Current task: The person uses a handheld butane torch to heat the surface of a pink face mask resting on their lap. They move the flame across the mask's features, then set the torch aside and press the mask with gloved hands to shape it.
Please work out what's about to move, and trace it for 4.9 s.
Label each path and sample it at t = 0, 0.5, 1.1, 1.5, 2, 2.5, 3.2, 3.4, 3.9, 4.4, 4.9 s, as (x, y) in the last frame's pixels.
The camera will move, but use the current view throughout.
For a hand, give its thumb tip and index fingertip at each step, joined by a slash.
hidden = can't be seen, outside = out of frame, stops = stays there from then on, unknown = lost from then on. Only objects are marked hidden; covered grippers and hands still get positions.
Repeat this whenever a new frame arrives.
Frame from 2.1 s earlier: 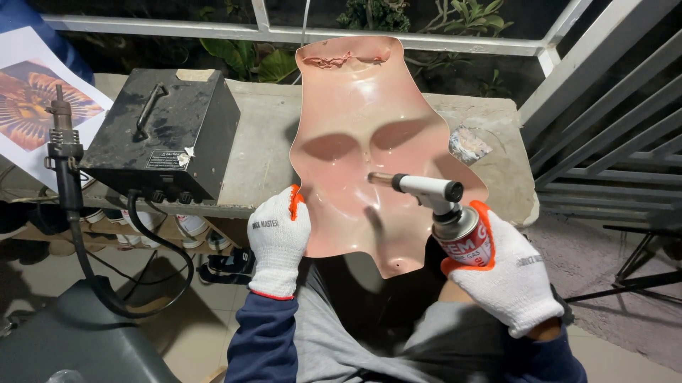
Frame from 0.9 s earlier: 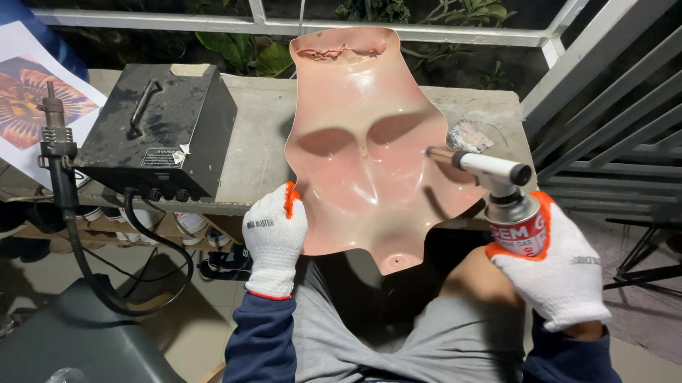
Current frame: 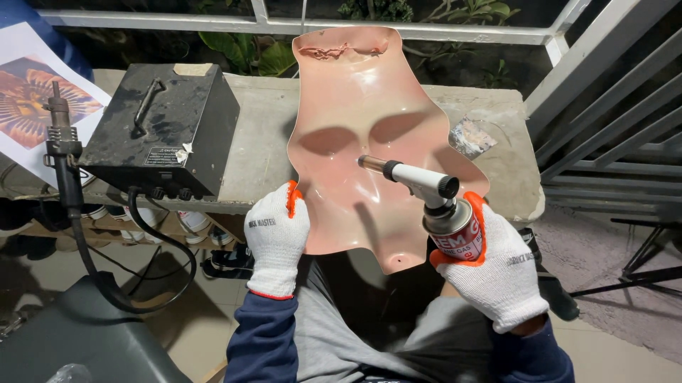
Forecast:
butane torch with red gas canister: (447, 215) (460, 209) (448, 223) (504, 204) (503, 205) (496, 210) (447, 212) (440, 219) (444, 208) (470, 201) (471, 201)
right hand: (438, 260)/(455, 196) (444, 256)/(469, 199) (445, 270)/(453, 227) (487, 245)/(516, 225) (487, 246)/(510, 224) (485, 254)/(506, 213) (438, 255)/(455, 216) (436, 265)/(441, 214) (434, 255)/(449, 195) (453, 242)/(471, 205) (452, 242)/(475, 204)

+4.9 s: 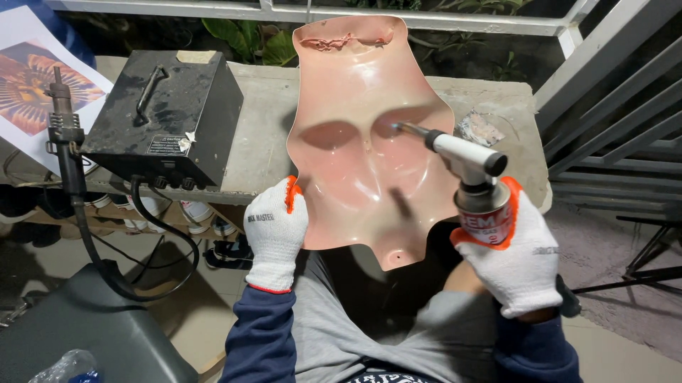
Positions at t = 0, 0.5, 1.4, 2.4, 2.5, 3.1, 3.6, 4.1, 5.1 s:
butane torch with red gas canister: (480, 196) (429, 206) (480, 192) (447, 214) (464, 210) (452, 223) (465, 219) (444, 221) (509, 213)
right hand: (459, 237)/(483, 199) (423, 248)/(441, 189) (458, 229)/(489, 205) (442, 261)/(450, 197) (454, 258)/(471, 205) (447, 272)/(460, 202) (459, 268)/(468, 219) (439, 268)/(450, 201) (498, 262)/(519, 225)

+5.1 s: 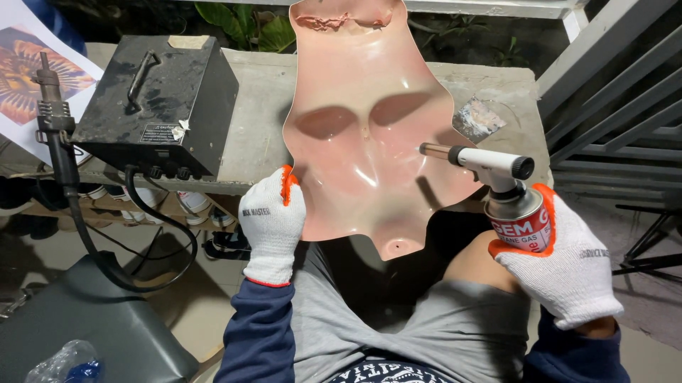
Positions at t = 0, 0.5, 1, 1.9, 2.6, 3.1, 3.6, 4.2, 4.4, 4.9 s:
butane torch with red gas canister: (510, 201) (515, 204) (548, 196) (519, 203) (480, 208) (467, 205) (470, 204) (440, 203) (444, 202) (463, 203)
right hand: (498, 251)/(520, 213) (505, 254)/(517, 212) (519, 235)/(562, 209) (502, 252)/(519, 195) (474, 259)/(482, 196) (455, 260)/(473, 192) (463, 251)/(474, 191) (434, 253)/(448, 182) (433, 253)/(450, 182) (457, 252)/(463, 192)

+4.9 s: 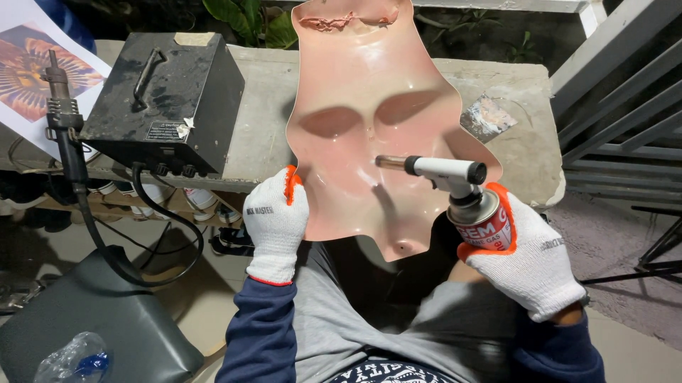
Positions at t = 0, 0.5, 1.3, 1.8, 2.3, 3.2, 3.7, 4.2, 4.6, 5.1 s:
butane torch with red gas canister: (471, 203) (458, 205) (543, 191) (528, 195) (460, 196) (443, 193) (437, 201) (497, 182) (549, 196) (486, 223)
left hand: (288, 181)/(295, 173) (286, 186)/(291, 178) (283, 191)/(291, 176) (282, 189)/(279, 170) (285, 197)/(288, 182) (285, 198)/(285, 181) (286, 198)/(289, 180) (283, 192)/(281, 172) (291, 192)/(291, 172) (293, 189)/(293, 169)
right hand: (464, 253)/(472, 192) (451, 254)/(465, 185) (510, 230)/(550, 194) (503, 239)/(540, 182) (445, 243)/(467, 175) (437, 238)/(448, 199) (436, 248)/(445, 186) (474, 228)/(497, 188) (518, 236)/(560, 210) (477, 276)/(497, 202)

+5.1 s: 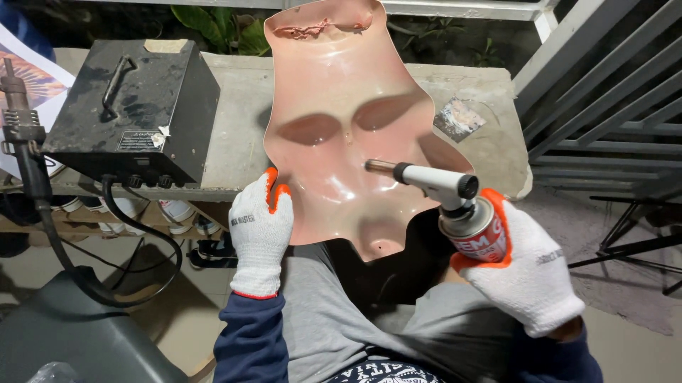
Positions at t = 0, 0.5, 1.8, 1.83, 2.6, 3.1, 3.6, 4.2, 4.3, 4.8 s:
butane torch with red gas canister: (465, 215) (502, 190) (413, 192) (412, 197) (522, 193) (455, 211) (466, 203) (474, 187) (462, 189) (420, 193)
left hand: (275, 193)/(274, 173) (270, 194)/(273, 176) (265, 203)/(255, 181) (265, 202)/(255, 180) (289, 194)/(280, 169) (285, 193)/(276, 168) (277, 196)/(268, 172) (278, 198)/(268, 174) (278, 199)/(269, 175) (266, 206)/(256, 182)
right hand: (460, 266)/(474, 194) (486, 232)/(515, 208) (411, 242)/(416, 177) (413, 243)/(414, 178) (498, 233)/(529, 208) (453, 262)/(458, 209) (461, 250)/(471, 219) (458, 228)/(490, 203) (448, 232)/(477, 204) (416, 234)/(436, 185)

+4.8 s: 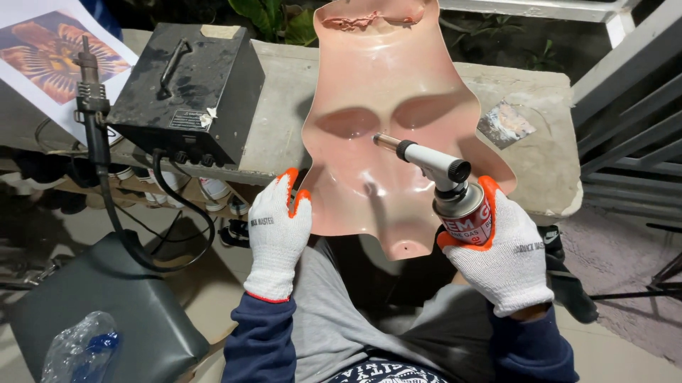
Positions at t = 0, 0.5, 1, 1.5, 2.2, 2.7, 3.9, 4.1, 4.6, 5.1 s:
butane torch with red gas canister: (457, 199) (441, 197) (463, 195) (496, 212) (532, 201) (530, 208) outside outside (657, 141) (631, 136)
left hand: (299, 195)/(292, 171) (297, 196)/(291, 172) (301, 192)/(293, 167) (312, 183)/(304, 158) (316, 185)/(309, 160) (317, 181)/(310, 157) (607, 270)/(597, 216) (613, 241)/(619, 177) (598, 188)/(606, 162) (583, 182)/(590, 155)
right hand: (448, 241)/(475, 193) (430, 243)/(447, 179) (451, 240)/(478, 209) (489, 261)/(506, 228) (503, 243)/(539, 199) (511, 254)/(535, 210) (620, 229)/(640, 189) (619, 180)/(676, 177) outside outside

